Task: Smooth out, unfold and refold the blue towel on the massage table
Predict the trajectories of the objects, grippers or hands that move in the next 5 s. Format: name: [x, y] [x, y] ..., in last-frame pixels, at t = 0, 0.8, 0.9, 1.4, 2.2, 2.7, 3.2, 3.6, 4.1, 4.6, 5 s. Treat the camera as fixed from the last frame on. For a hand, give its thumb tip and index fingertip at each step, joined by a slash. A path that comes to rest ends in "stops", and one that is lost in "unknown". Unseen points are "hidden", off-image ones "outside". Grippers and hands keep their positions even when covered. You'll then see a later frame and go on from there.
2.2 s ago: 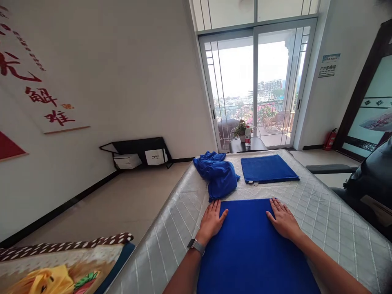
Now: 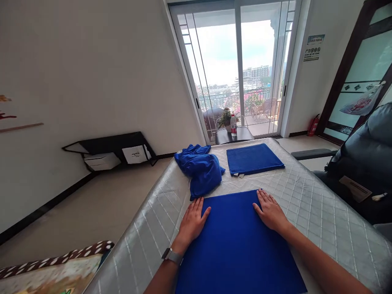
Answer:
left hand: [210, 209]/[203, 198] [210, 209]/[203, 198] [210, 209]/[203, 198] [251, 212]/[246, 198] [214, 209]/[210, 198] [210, 210]/[203, 198] [212, 211]/[203, 199] [231, 211]/[222, 201] [250, 216]/[244, 201] [209, 218]/[201, 205] [209, 219]/[200, 205]

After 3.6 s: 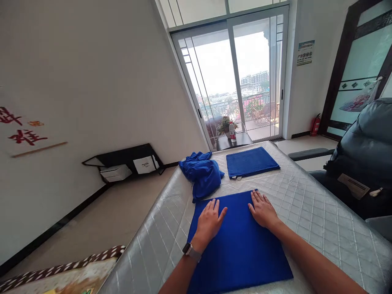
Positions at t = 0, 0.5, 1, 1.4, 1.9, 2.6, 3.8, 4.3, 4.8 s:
left hand: [226, 210]/[220, 201] [243, 213]/[239, 201] [208, 217]/[201, 206] [207, 217]/[200, 206] [207, 218]/[200, 207] [259, 229]/[255, 210] [210, 231]/[202, 216] [209, 230]/[203, 216] [275, 257]/[270, 227]
right hand: [249, 205]/[252, 193] [250, 205]/[252, 193] [248, 204]/[251, 192] [247, 204]/[250, 193] [248, 220]/[253, 205] [254, 225]/[254, 209] [252, 228]/[256, 210] [256, 254]/[260, 229] [264, 257]/[259, 235]

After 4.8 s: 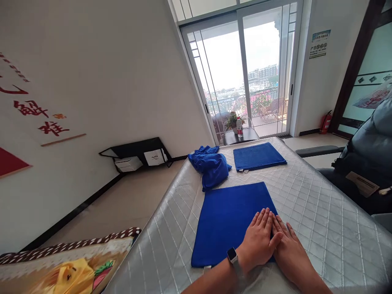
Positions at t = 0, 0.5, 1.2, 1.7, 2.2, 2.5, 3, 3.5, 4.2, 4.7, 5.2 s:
left hand: [281, 238]/[276, 214] [223, 247]/[216, 225] [217, 249]/[209, 228] [218, 246]/[214, 228] [282, 240]/[277, 215] [259, 244]/[255, 220] [211, 248]/[203, 227] [211, 248]/[204, 228] [209, 246]/[205, 226] [265, 215]/[262, 200] [232, 214]/[228, 200]
right hand: [269, 240]/[264, 222] [265, 238]/[267, 219] [268, 251]/[271, 228] [270, 248]/[267, 230] [275, 251]/[267, 234] [272, 249]/[268, 231] [272, 248]/[269, 231] [271, 240]/[264, 225] [263, 211]/[259, 201] stops

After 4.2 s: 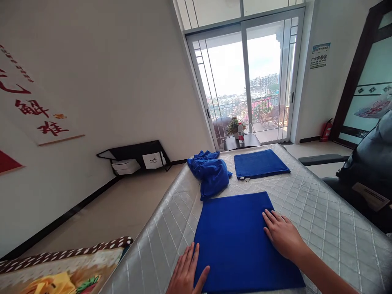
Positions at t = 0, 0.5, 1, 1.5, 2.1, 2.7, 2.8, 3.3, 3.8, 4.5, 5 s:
left hand: [206, 267]/[201, 243] [269, 232]/[266, 214] [233, 229]/[228, 212] [212, 228]/[206, 213] [211, 230]/[205, 215] [212, 222]/[211, 213] [222, 223]/[222, 214] [270, 202]/[266, 193] [230, 208]/[225, 198] [217, 208]/[210, 199] [217, 208]/[211, 199]
right hand: [266, 227]/[262, 214] [269, 229]/[263, 215] [266, 229]/[263, 214] [265, 226]/[262, 214] [255, 206]/[259, 194] [258, 205]/[262, 193] [258, 205]/[262, 193] [264, 210]/[257, 196] [258, 206]/[259, 195] [257, 207]/[259, 195] [255, 211]/[260, 198]

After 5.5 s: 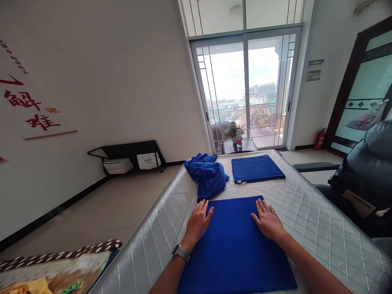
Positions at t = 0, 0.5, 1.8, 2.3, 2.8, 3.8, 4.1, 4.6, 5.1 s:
left hand: [214, 209]/[210, 202] [257, 212]/[252, 201] [213, 213]/[208, 202] [215, 213]/[211, 205] [268, 207]/[264, 199] [223, 212]/[218, 202] [217, 213]/[210, 203] stops

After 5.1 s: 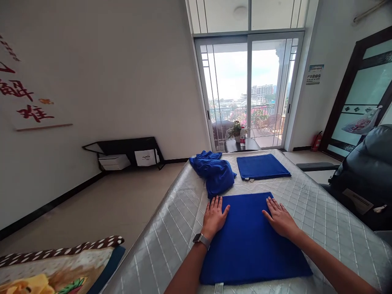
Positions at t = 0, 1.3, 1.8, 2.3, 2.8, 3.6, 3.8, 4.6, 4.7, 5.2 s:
left hand: [229, 207]/[222, 198] [279, 214]/[273, 203] [234, 222]/[225, 209] [228, 222]/[218, 210] [228, 223]/[218, 210] [277, 234]/[270, 214] [286, 229]/[280, 213] [224, 239]/[215, 222] stops
right hand: [264, 212]/[267, 200] [272, 219]/[268, 204] [267, 214]/[270, 202] [265, 215]/[269, 202] [268, 226]/[272, 212] [272, 229]/[272, 214] [276, 231]/[271, 215] [270, 228]/[272, 212] unknown

